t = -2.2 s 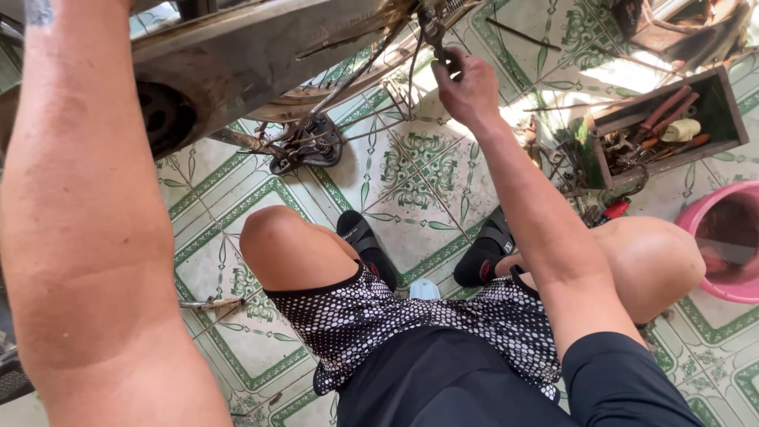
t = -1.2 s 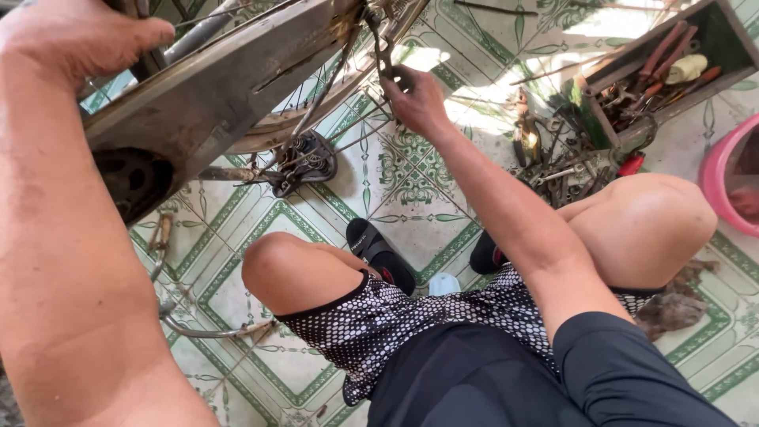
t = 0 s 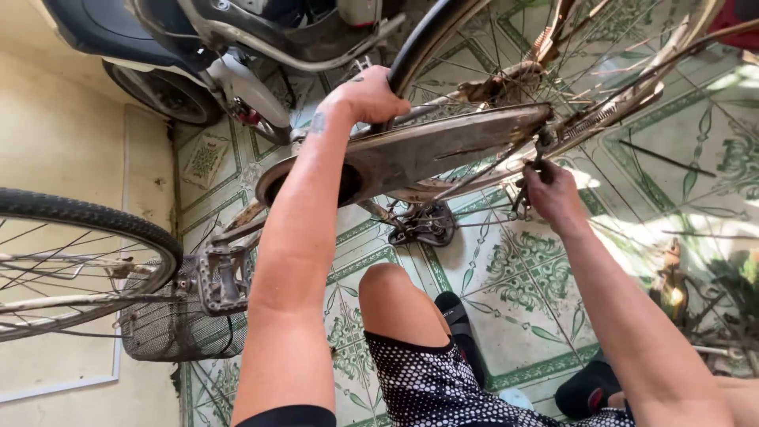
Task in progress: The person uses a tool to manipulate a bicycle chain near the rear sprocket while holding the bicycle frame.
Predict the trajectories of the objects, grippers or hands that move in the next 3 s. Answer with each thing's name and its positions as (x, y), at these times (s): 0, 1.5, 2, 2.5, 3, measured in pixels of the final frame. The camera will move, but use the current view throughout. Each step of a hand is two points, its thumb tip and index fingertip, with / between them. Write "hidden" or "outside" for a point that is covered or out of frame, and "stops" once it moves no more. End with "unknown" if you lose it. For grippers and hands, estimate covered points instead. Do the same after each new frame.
metal combination wrench: (541, 166) (542, 170) (555, 178) (565, 170) (528, 177)
right hand: (528, 171)/(529, 168) (537, 175)/(538, 172) (547, 186)/(547, 183) (560, 175)/(563, 176) (519, 180)/(519, 178)

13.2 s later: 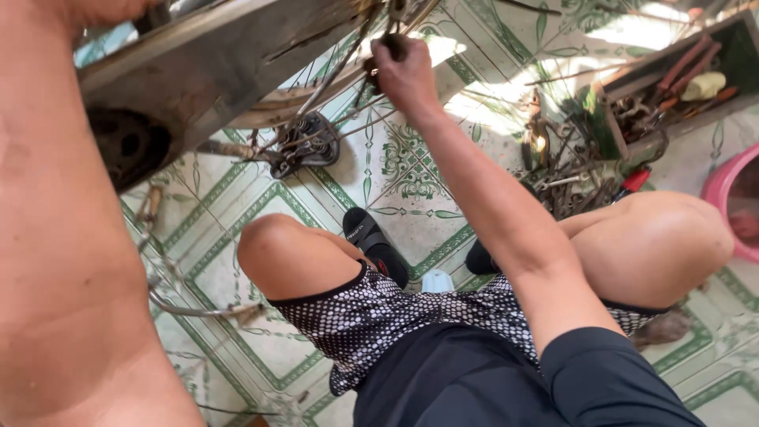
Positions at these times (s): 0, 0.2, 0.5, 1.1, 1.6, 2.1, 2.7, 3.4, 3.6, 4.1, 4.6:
metal combination wrench: (389, 47) (380, 66) (417, 49) (436, 44) (414, 51) (428, 37) (392, 63) (436, 41) (436, 41) (402, 51) (404, 62)
right hand: (381, 42)/(379, 44) (373, 55)/(372, 61) (409, 57)/(407, 56) (428, 52)/(438, 50) (406, 54)/(408, 57) (424, 45)/(427, 45) (391, 56)/(388, 60) (432, 47)/(438, 46) (430, 43)/(437, 42) (391, 52)/(389, 56) (397, 66)/(395, 67)

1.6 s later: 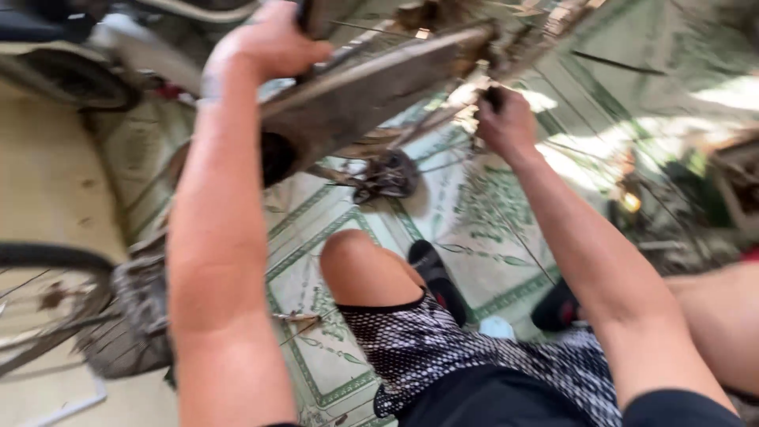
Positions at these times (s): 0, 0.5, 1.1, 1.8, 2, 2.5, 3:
metal combination wrench: (491, 96) (505, 85) (469, 105) (512, 88) (513, 88) (479, 95) (480, 105)
left hand: (328, 50)/(301, 20) (314, 48)/(298, 30) (319, 43)/(304, 44) (323, 48)/(310, 53) (325, 51)/(310, 53) (314, 47)/(296, 48) (314, 53)/(297, 38)
right hand: (483, 98)/(484, 101) (501, 91)/(504, 92) (469, 99)/(465, 102) (509, 93)/(514, 93) (507, 90)/(513, 89) (470, 96)/(467, 98) (473, 108)/(470, 108)

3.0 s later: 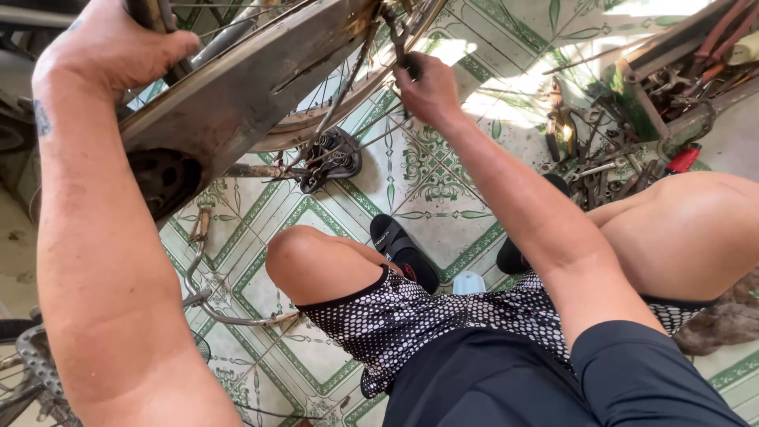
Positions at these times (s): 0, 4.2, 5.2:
metal combination wrench: (404, 62) outside hidden
left hand: (189, 46)/(166, 32) outside/(188, 6) (179, 26)/outside
right hand: (397, 67)/(396, 68) (431, 1)/(440, 2) (422, 100)/(427, 97)

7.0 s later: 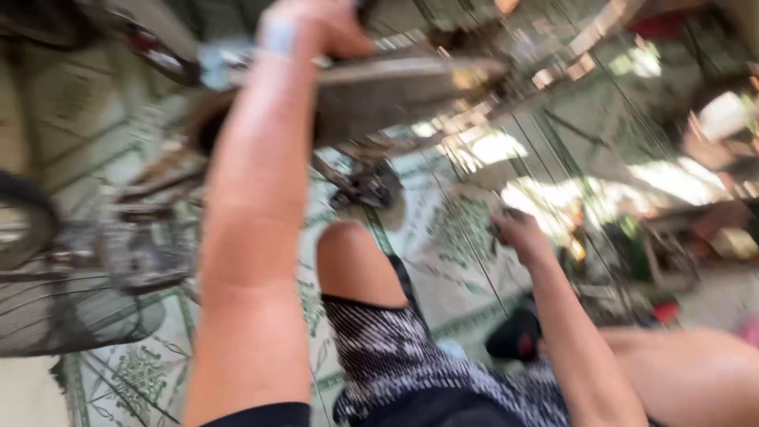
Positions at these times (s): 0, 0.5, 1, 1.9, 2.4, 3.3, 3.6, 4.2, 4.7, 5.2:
metal combination wrench: (503, 221) (555, 172) (526, 165) (514, 169) (516, 163) (512, 167) (516, 170) (488, 163) (515, 167) (511, 165)
right hand: (496, 211)/(496, 212) (542, 182)/(546, 182) (517, 170)/(519, 167) (508, 175)/(510, 171) (505, 165)/(506, 162) (504, 172)/(508, 168) (508, 171)/(512, 166) (480, 164)/(479, 162) (505, 172)/(505, 167) (503, 170)/(504, 165)

